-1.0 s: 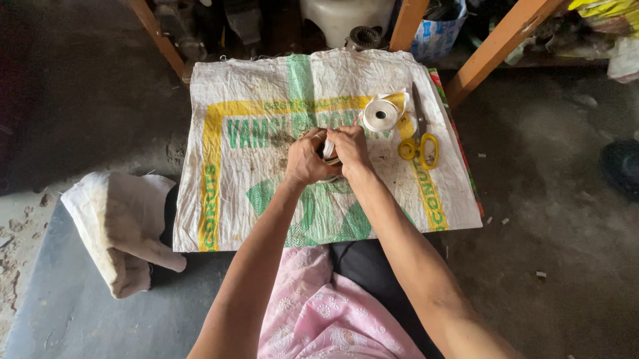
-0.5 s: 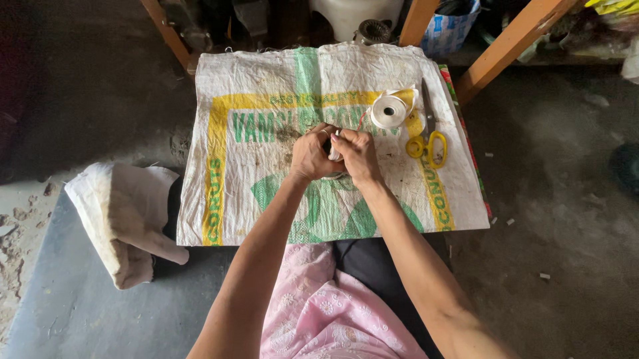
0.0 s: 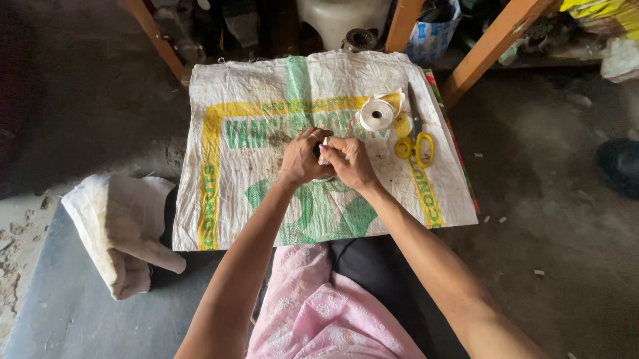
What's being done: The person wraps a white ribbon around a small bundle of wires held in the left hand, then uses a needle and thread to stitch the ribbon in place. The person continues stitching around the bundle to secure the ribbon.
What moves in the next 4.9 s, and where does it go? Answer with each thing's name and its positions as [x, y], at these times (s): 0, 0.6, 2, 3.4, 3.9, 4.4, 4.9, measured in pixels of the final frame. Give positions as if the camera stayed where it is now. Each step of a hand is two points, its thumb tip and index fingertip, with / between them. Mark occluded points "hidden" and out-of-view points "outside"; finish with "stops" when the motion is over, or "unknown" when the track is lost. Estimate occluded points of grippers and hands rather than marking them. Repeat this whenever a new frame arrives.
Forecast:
left hand: [334, 166]/[331, 132] [324, 165]/[321, 154] [324, 159]/[323, 157] [321, 157]/[323, 155] [323, 161]/[323, 156] [326, 164]/[325, 158] [321, 163]/[325, 159]
right hand: [321, 147]/[332, 161] [322, 156]/[322, 160] [349, 155]/[350, 161] [340, 154]/[342, 152] [333, 155]/[335, 152] [329, 155]/[333, 157] [328, 155]/[330, 148]

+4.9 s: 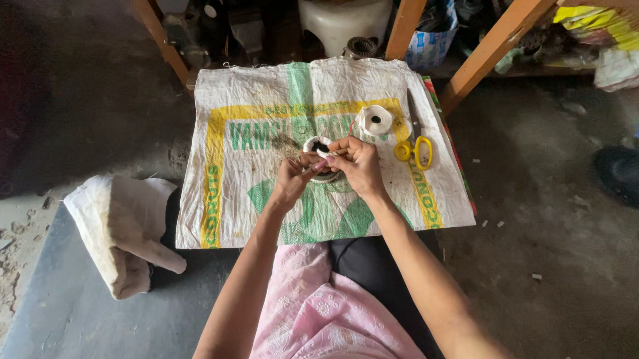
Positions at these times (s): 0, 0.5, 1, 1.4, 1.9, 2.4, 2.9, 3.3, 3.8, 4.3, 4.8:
left hand: [321, 166]/[325, 162] [319, 164]/[326, 159] [321, 163]/[325, 158] [319, 153]/[322, 157] [322, 153]/[323, 157] [321, 150]/[321, 154] [320, 153]/[321, 157] [324, 156]/[325, 160] [323, 157]/[322, 160] stops
right hand: [329, 158]/[330, 151] [327, 159]/[328, 159] [331, 161]/[337, 165] [329, 158]/[333, 162] [326, 159]/[331, 161] [324, 164]/[326, 162] [326, 158]/[330, 162] [330, 155]/[331, 157] [326, 155]/[326, 153] [322, 163]/[325, 155] [323, 165]/[323, 161]

